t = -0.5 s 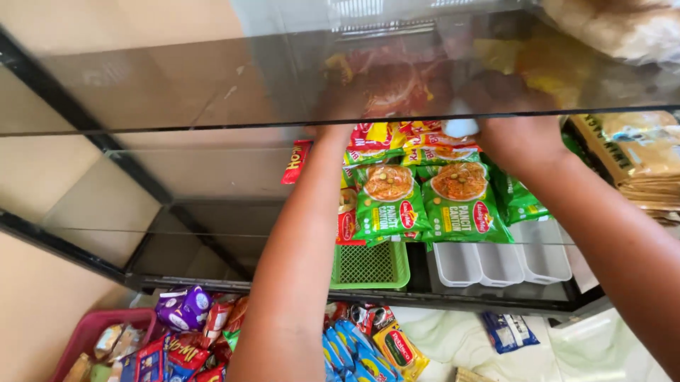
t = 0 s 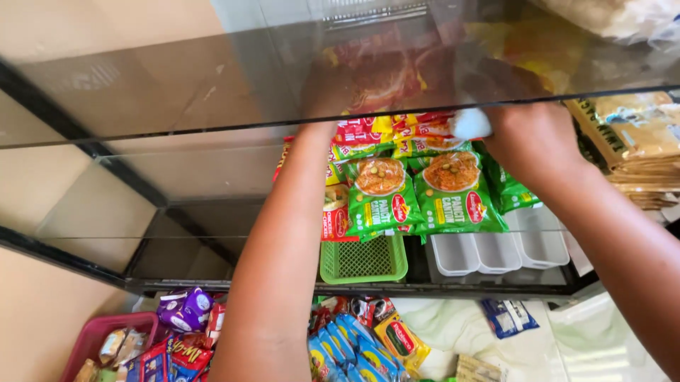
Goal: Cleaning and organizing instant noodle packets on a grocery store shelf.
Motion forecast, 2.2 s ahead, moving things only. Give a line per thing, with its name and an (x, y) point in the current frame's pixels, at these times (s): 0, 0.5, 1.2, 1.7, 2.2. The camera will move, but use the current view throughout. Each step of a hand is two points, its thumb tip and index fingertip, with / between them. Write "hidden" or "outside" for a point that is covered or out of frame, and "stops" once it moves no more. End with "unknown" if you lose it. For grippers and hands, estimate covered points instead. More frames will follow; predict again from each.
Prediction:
white cleaning cloth: (471, 124) (442, 115) (494, 141) (511, 280) (474, 309)
left hand: (342, 58)/(330, 60) (348, 59)/(342, 57) (370, 61)/(349, 46) (417, 97)/(400, 77) (386, 163)/(362, 140)
right hand: (486, 122)/(472, 81) (462, 102)/(437, 72) (511, 149)/(486, 109) (530, 279)/(508, 253) (465, 317)/(490, 291)

